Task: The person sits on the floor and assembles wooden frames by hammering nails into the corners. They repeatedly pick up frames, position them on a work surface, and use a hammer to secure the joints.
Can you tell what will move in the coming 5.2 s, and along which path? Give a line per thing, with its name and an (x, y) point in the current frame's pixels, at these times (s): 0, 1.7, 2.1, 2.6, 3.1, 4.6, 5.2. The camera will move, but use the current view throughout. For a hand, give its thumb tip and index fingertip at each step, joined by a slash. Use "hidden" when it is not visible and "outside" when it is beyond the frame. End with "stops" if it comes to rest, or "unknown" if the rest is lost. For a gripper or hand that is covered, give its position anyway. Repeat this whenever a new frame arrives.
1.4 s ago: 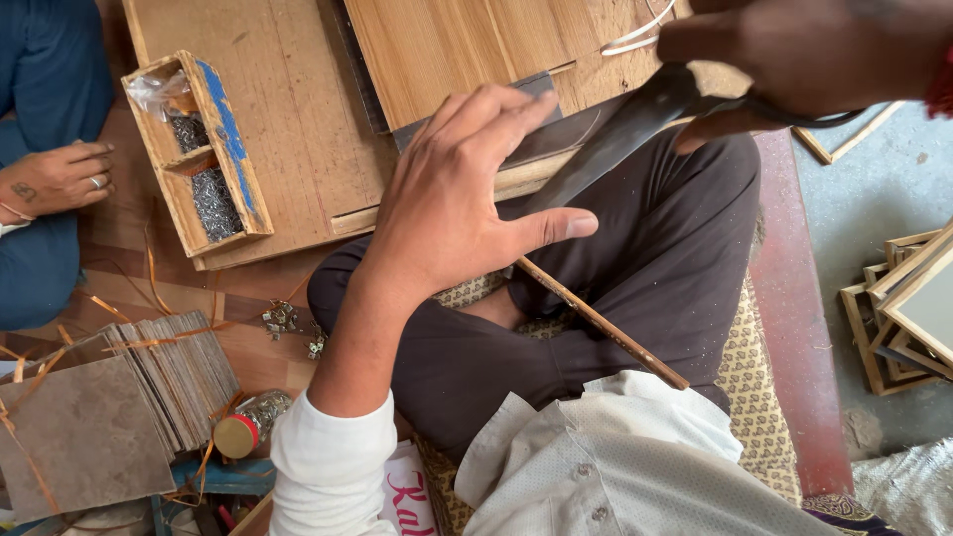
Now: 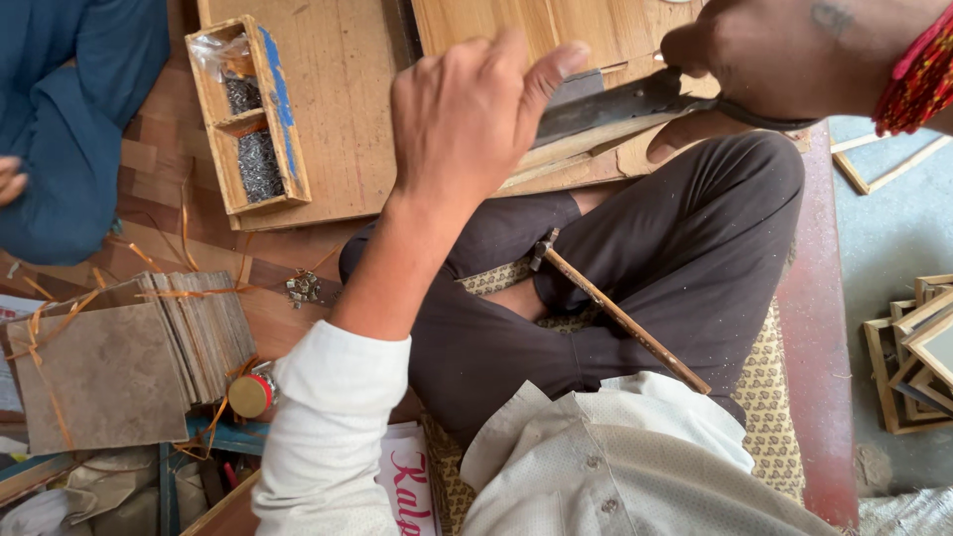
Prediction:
large metal scissors: (663, 98) hidden (806, 304) stops
wooden frame with backing board: (581, 153) (581, 153) (581, 153) (581, 153) hidden (486, 134) (483, 128)
small metal frame hanger: hidden hidden hidden (280, 291) (286, 316) (462, 92) (460, 80)
left hand: (576, 54)/(508, 79) (484, 129)/(445, 115) (528, 116)/(519, 92) (279, 274)/(261, 272) (287, 291)/(278, 287) (451, 101)/(448, 115) (449, 90)/(448, 105)
right hand: (682, 157)/(706, 65) (750, 259)/(753, 208) (716, 311)/(727, 275) unknown

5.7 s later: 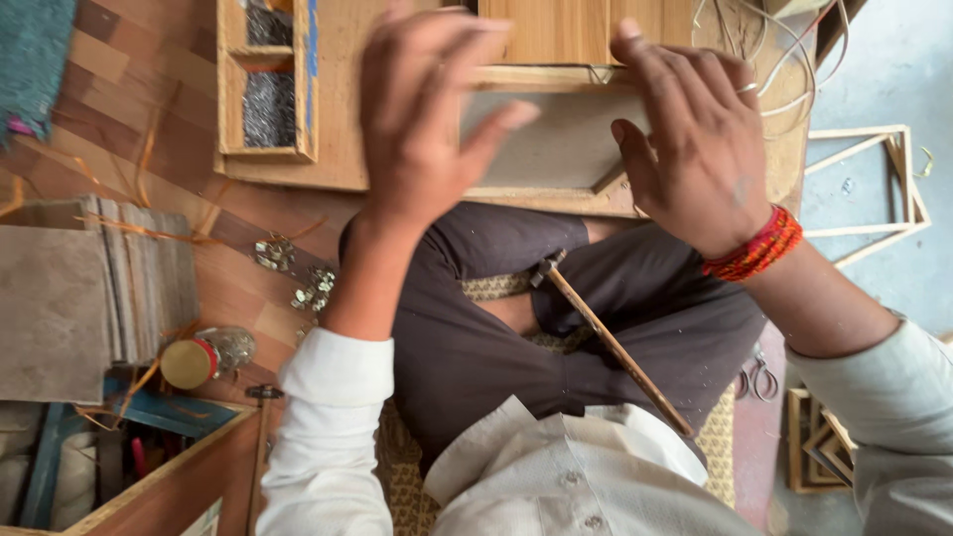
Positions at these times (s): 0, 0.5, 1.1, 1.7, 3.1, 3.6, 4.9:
wooden-handled hammer: (615, 347) (615, 347) (615, 347) (601, 325) (637, 185) (629, 196) (603, 354)
wooden frame with backing board: (548, 131) outside (551, 80) (553, 97) (547, 108) (550, 111) (656, 59)
left hand: (496, 96)/(470, 42) (283, 126)/(281, 118) (278, 125)/(270, 123) (545, 135)/(543, 131) (527, 139)/(546, 82) (527, 138)/(539, 78) (660, 180)/(644, 147)
right hand: (626, 120)/(634, 24) (736, 36)/(735, 15) (567, 157)/(559, 142) (588, 330)/(598, 270) (642, 239)/(648, 192) (636, 244)/(633, 195) (625, 207)/(673, 163)

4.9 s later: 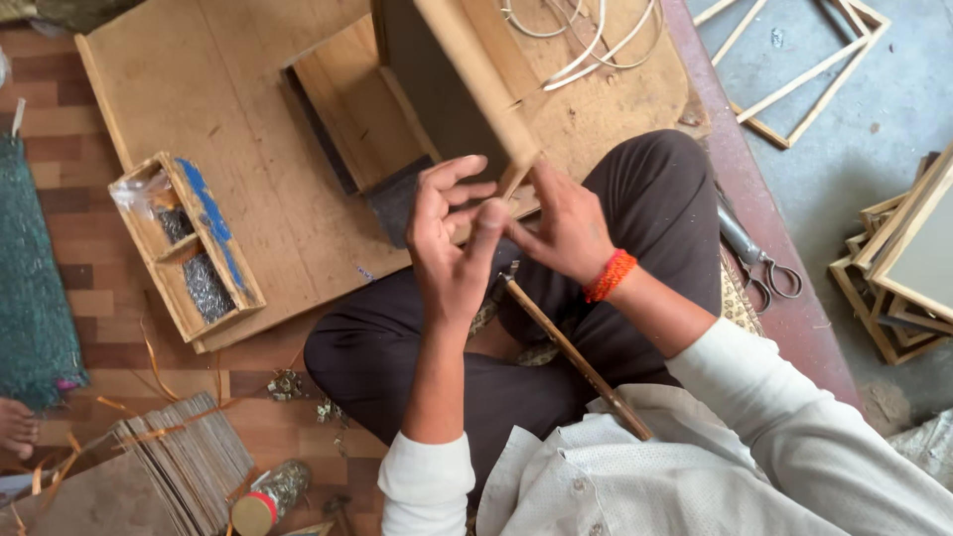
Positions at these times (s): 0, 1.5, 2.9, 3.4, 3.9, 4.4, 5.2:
wooden frame with backing board: (454, 82) (793, 120) outside stops
empty wooden frame: (789, 52) hidden (801, 9) outside (543, 135) (457, 171) (258, 161)
left hand: (481, 205)/(464, 177) (409, 249)/(403, 234) (399, 244)/(391, 236) (404, 225)/(397, 211) (332, 287)/(411, 214) (346, 265)/(366, 247) (406, 176)/(385, 159)
right hand: (506, 217)/(524, 157) (882, 190)/(890, 189) (778, 88)/(774, 95) outside (829, 97)/(798, 89) (742, 119)/(718, 108) (574, 348)/(538, 298)

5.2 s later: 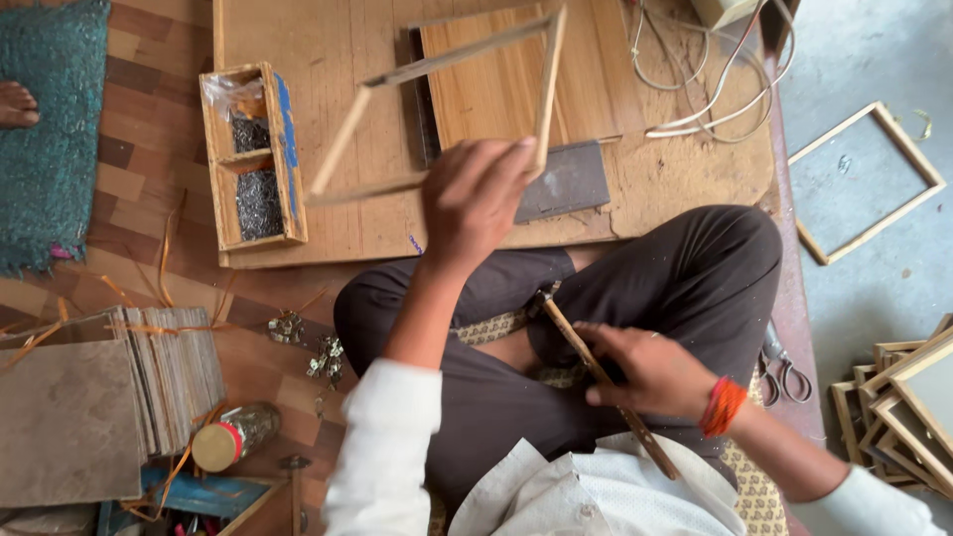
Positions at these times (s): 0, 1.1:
wooden-handled hammer: (605, 381) (596, 230)
empty wooden frame: (444, 107) (431, 131)
left hand: (528, 170)/(520, 148) (506, 184)/(496, 183)
right hand: (602, 385)/(580, 326) (602, 265)/(592, 222)

